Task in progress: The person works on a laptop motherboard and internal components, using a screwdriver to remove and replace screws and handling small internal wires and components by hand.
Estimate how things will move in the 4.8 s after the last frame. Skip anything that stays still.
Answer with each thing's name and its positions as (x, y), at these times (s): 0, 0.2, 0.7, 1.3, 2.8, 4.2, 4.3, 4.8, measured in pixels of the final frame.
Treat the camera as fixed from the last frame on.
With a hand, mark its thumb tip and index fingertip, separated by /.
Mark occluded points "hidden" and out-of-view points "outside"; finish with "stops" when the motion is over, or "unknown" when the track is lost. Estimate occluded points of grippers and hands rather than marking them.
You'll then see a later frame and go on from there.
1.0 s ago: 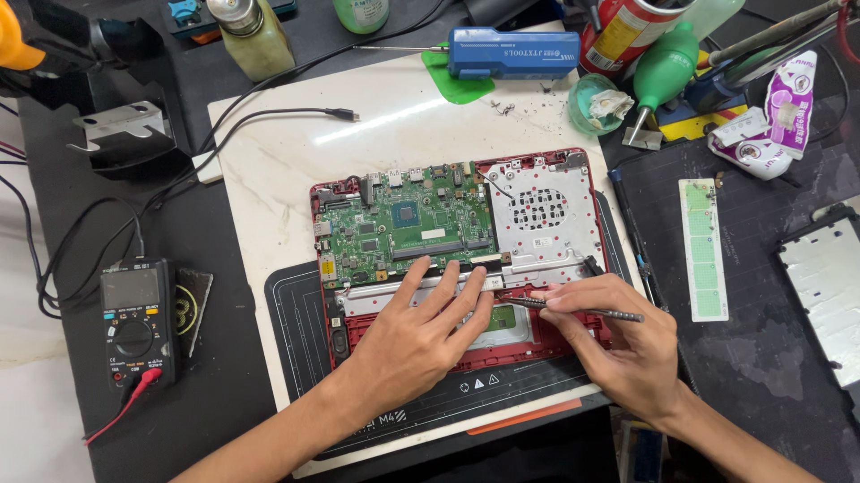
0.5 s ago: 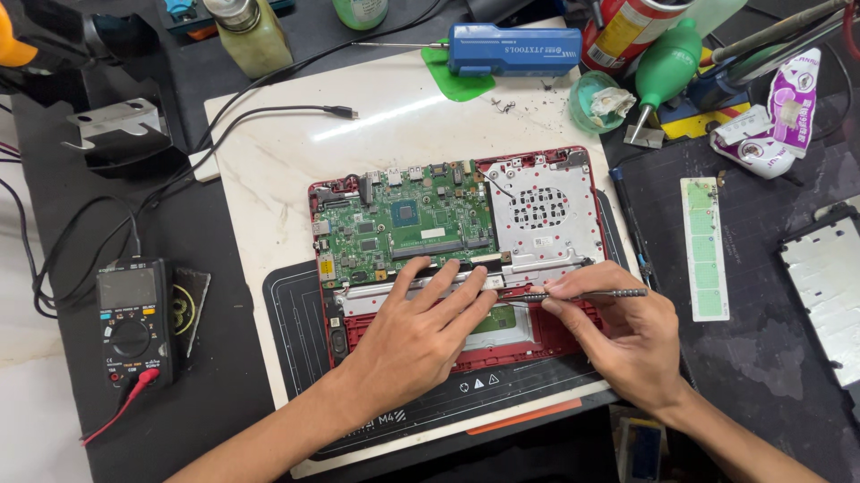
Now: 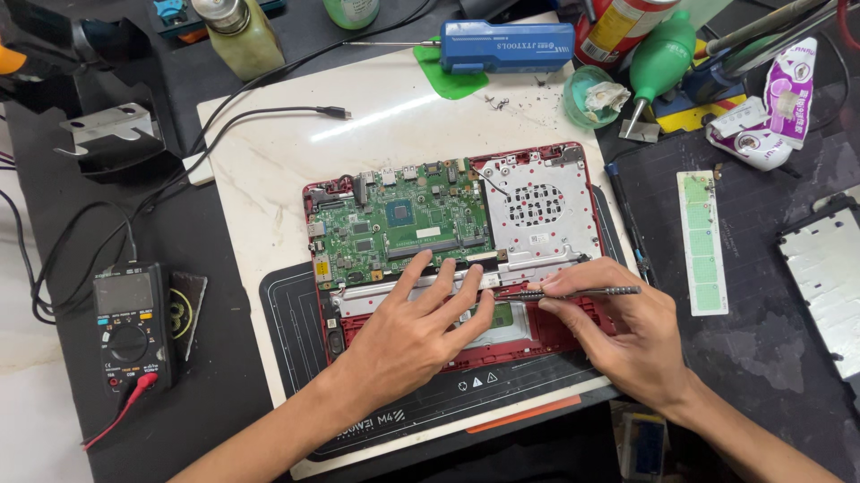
metal tweezers: (570, 294) (571, 292) (568, 288) (557, 330) (589, 310) (616, 313) (614, 312) (609, 300)
left hand: (458, 329)/(485, 294) (456, 328)/(485, 294) (455, 328)/(486, 296) (458, 331)/(488, 295) (463, 328)/(491, 289) (475, 320)/(513, 289) stops
right hand: (552, 309)/(553, 290) (554, 306)/(554, 286) (552, 303)/(552, 283) (547, 323)/(538, 313) (571, 307)/(567, 299) (592, 315)/(596, 299) (592, 315)/(594, 299) (588, 302)/(591, 289)

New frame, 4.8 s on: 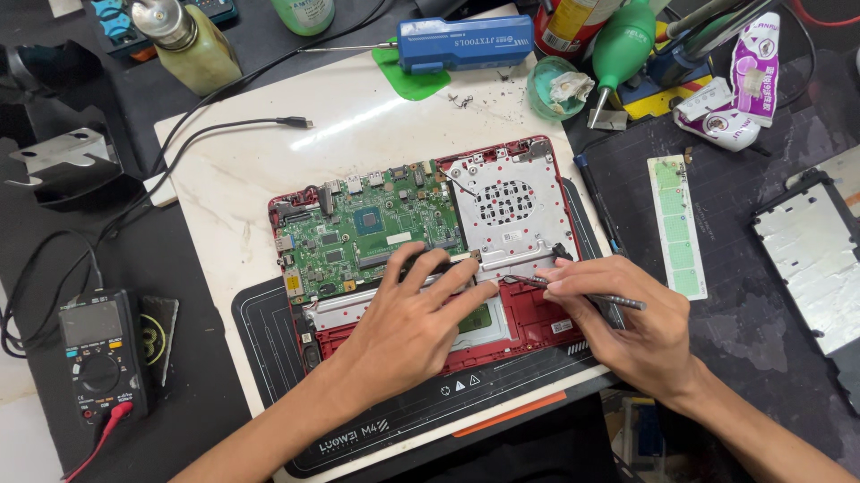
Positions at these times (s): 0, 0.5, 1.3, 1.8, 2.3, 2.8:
metal tweezers: (575, 291) (573, 298) (661, 279) (620, 283) stops
small black laptop speaker with wire: (567, 258) (567, 258) (567, 258) (586, 272) stops
left hand: (447, 321)/(488, 284) (450, 319)/(490, 282) (464, 322)/(506, 281) (476, 318)/(509, 284) (505, 320)/(526, 292) (520, 319)/(544, 285)
right hand: (556, 295)/(557, 282) (555, 304)/(553, 290) (652, 278)/(634, 264) (578, 297)/(595, 253) (581, 298)/(591, 275) (581, 301)/(593, 278)

